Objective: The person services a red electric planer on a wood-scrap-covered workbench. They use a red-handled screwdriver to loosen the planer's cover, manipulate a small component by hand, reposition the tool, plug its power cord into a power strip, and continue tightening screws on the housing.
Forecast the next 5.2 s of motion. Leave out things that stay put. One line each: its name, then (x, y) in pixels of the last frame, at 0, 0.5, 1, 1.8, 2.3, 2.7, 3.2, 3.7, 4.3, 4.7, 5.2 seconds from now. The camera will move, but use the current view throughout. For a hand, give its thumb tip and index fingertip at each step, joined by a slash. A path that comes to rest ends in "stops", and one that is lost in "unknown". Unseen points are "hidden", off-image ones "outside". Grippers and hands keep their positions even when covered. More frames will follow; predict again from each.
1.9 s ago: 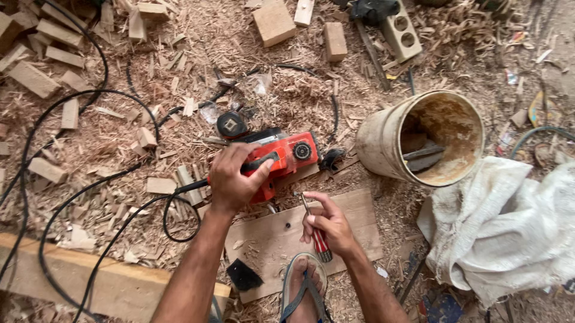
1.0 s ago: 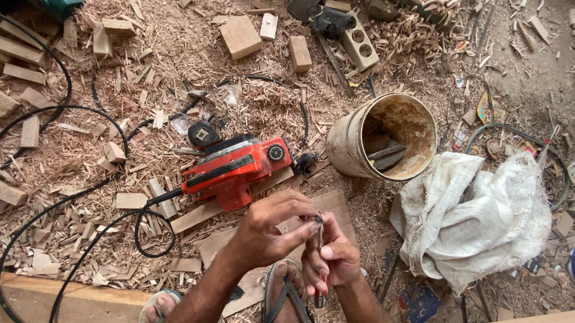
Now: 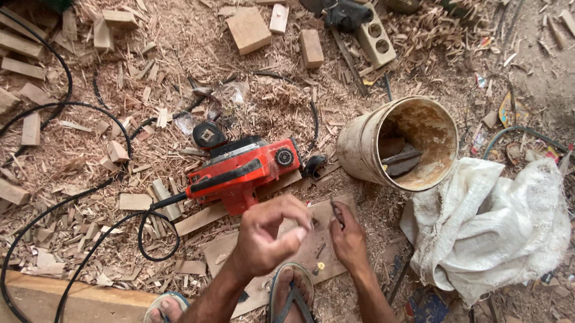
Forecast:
red-handled screwdriver: (340, 219) (337, 247) stops
small carbon brush with spring: (313, 222) hidden hidden (321, 210) (323, 214) (328, 218) (335, 224) (338, 225) (334, 223) (340, 235) (331, 226)
left hand: (300, 233)/(306, 229) (283, 202)/(284, 197) (290, 223)/(290, 216) (319, 223)/(320, 207) (317, 223)/(315, 208) (319, 230)/(318, 216) (326, 234)/(323, 224) (331, 238)/(328, 226) (325, 231)/(323, 220) (329, 241)/(331, 231) (319, 232)/(322, 221)
right hand: (333, 219)/(333, 203) (320, 257)/(319, 249) (300, 243)/(297, 234) (329, 218)/(331, 205) (332, 222)/(334, 209) (335, 226)/(337, 212) (342, 229)/(341, 217) (351, 219)/(344, 227) (338, 228)/(348, 218) (352, 221)/(343, 226) (332, 226)/(344, 217)

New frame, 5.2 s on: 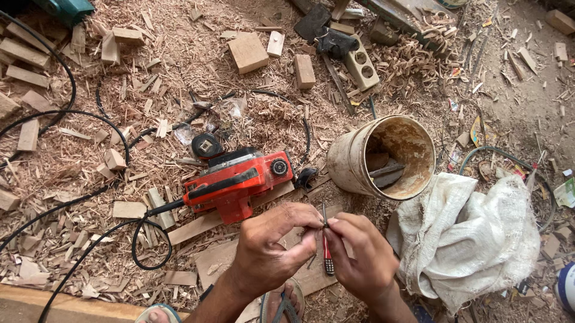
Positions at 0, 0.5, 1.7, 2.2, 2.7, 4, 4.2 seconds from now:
left hand: (314, 233)/(317, 222) (318, 244)/(319, 233) (320, 230)/(318, 222) (324, 236)/(323, 224) (318, 230)/(317, 220) (330, 237)/(323, 227) (321, 229)/(314, 223)
right hand: (325, 228)/(336, 219) (336, 227)/(328, 234) (331, 224)/(333, 222) (340, 220)/(333, 227) (323, 227)/(333, 213) (344, 216)/(336, 226) (336, 234)/(344, 210)

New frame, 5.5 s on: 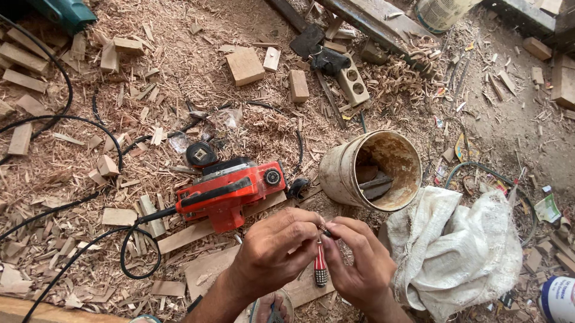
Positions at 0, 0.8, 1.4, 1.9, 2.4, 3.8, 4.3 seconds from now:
small carbon brush with spring: (324, 231) (326, 227) (317, 224) (318, 221) (320, 224) (307, 229) (283, 250)
left hand: (320, 239)/(313, 232) (318, 240)/(310, 235) (313, 235)/(305, 230) (308, 233)/(311, 215) (311, 233)/(311, 222) (303, 236)/(303, 225) (235, 210)/(226, 191)
right hand: (323, 234)/(332, 223) (325, 231)/(328, 222) (322, 226)/(325, 215) (318, 227)/(322, 214) (321, 231)/(324, 215) (312, 234)/(315, 222) (287, 255)/(286, 248)

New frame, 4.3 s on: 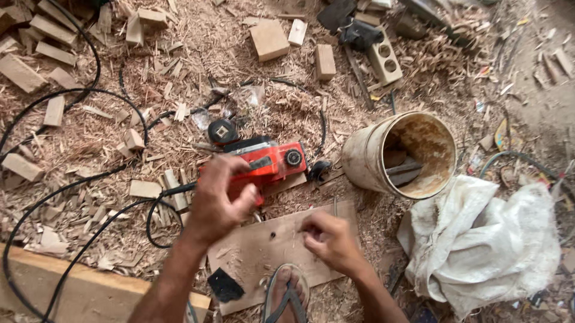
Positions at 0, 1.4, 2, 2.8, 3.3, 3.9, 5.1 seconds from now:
red electric planer: (254, 168) (259, 166) (256, 166) (273, 148) (282, 151) (289, 155) (283, 137)
red-handled screwdriver: (339, 237) (339, 237) (339, 237) (348, 213) (331, 200) (333, 205) (352, 174)
small carbon brush with spring: (302, 231) (281, 238) hidden hidden hidden hidden (296, 251)
left hand: (256, 189)/(247, 169) (251, 178)/(247, 160) (254, 168)/(248, 153) (259, 95)/(262, 108) (263, 102)/(265, 112) (269, 114)/(272, 121) (259, 89)/(263, 96)
right hand: (305, 236)/(305, 230) (281, 245)/(284, 234) (292, 240)/(294, 233) (350, 225)/(349, 208) (332, 208)/(333, 194) (340, 209)/(325, 202) (330, 189)/(355, 159)

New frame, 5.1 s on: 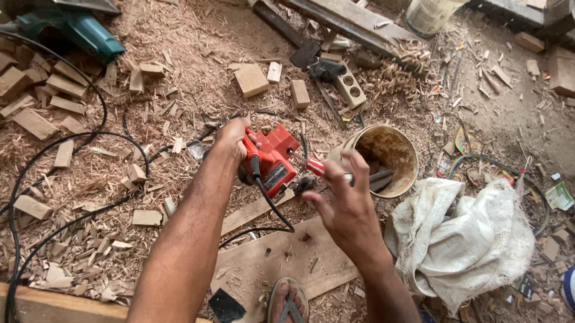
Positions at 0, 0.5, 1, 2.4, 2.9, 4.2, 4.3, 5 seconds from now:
red-handled screwdriver: (317, 167) (314, 162) (320, 176) (318, 176) (320, 182) (303, 175) (302, 172) (315, 173)
right hand: (308, 190)/(324, 162) (307, 195)/(318, 169) (325, 191)/(334, 175) (314, 207)/(336, 179) (327, 205)/(324, 201) (311, 204)/(307, 204) (312, 202)/(308, 200) (320, 189)/(326, 183)

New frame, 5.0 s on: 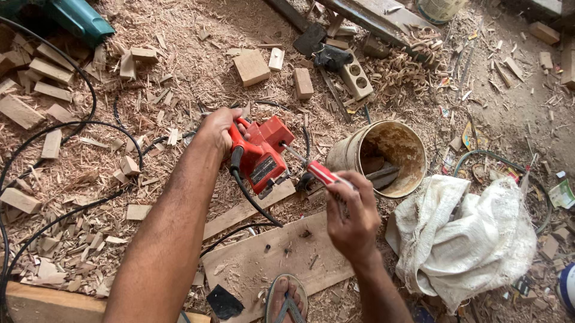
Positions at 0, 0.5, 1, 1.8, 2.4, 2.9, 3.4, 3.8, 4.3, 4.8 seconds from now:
red electric planer: (261, 151) (257, 150) (258, 151) (256, 151) (258, 152) (259, 152) (263, 151) (256, 148) (244, 145) (256, 148)
red-handled screwdriver: (319, 171) (321, 168) (317, 173) (303, 185) (309, 187) (311, 170) (310, 145) (342, 216) (330, 232) (327, 229)
left hand: (236, 111)/(244, 117) (234, 110)/(240, 115) (234, 111)/(241, 118) (233, 111)/(241, 118) (233, 112)/(240, 118) (235, 112)/(242, 115) (237, 112)/(244, 114) (238, 108)/(245, 113) (226, 104)/(229, 112) (236, 106)/(245, 111)
right hand: (324, 188)/(330, 183) (339, 184)/(341, 178) (325, 190)/(332, 182) (300, 204)/(313, 183) (305, 200)/(314, 172) (317, 182)/(307, 165) (326, 144)/(313, 151) (345, 227)/(342, 212) (324, 247)/(326, 242) (326, 230)/(322, 223)

